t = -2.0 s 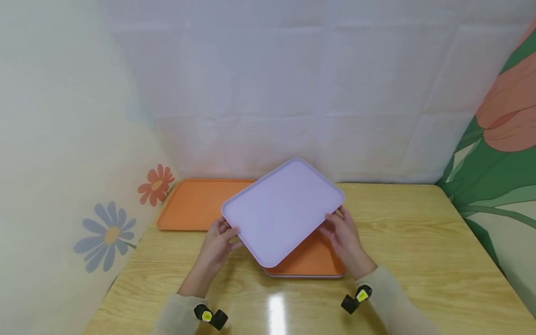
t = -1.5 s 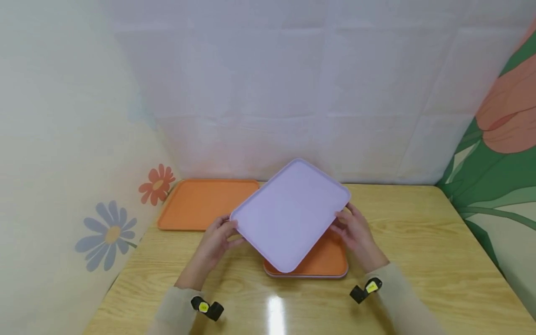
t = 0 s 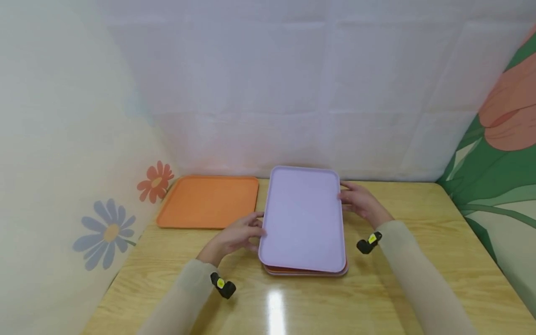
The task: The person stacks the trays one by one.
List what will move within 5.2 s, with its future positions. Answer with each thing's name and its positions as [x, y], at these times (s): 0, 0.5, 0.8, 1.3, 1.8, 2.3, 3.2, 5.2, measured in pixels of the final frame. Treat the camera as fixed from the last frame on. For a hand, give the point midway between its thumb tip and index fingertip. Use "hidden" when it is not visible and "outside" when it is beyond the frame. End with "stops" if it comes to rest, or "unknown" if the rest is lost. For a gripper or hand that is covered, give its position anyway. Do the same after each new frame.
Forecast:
left hand: [250, 222] [253, 223] [253, 225] [253, 229] [252, 229] [233, 222] [176, 202] [155, 221]
right hand: [319, 188] [320, 187] [318, 189] [315, 194] [316, 199] [316, 203] stops

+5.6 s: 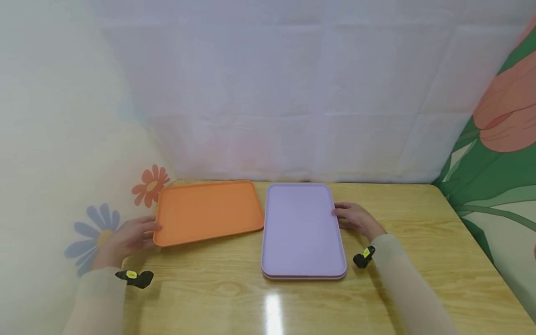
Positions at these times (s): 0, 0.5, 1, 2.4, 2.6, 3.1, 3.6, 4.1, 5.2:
orange plastic tray: [209, 212] [200, 210] [203, 202] [268, 194] [272, 193] [280, 191] [287, 196] [291, 209] [300, 215]
left hand: [148, 221] [144, 217] [142, 218] [209, 216] [214, 216] [226, 218] [229, 217] [228, 205] [246, 221]
right hand: [314, 209] [315, 207] [314, 201] [295, 204] [297, 200] [303, 198] [311, 197] [317, 197] [316, 188]

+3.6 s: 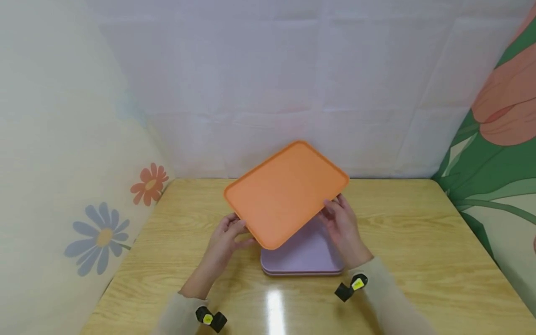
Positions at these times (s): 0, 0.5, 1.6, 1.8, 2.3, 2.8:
orange plastic tray: [286, 193] [290, 206] [299, 212] [299, 212] [301, 215] hidden
left hand: [228, 215] [227, 203] [245, 218] stops

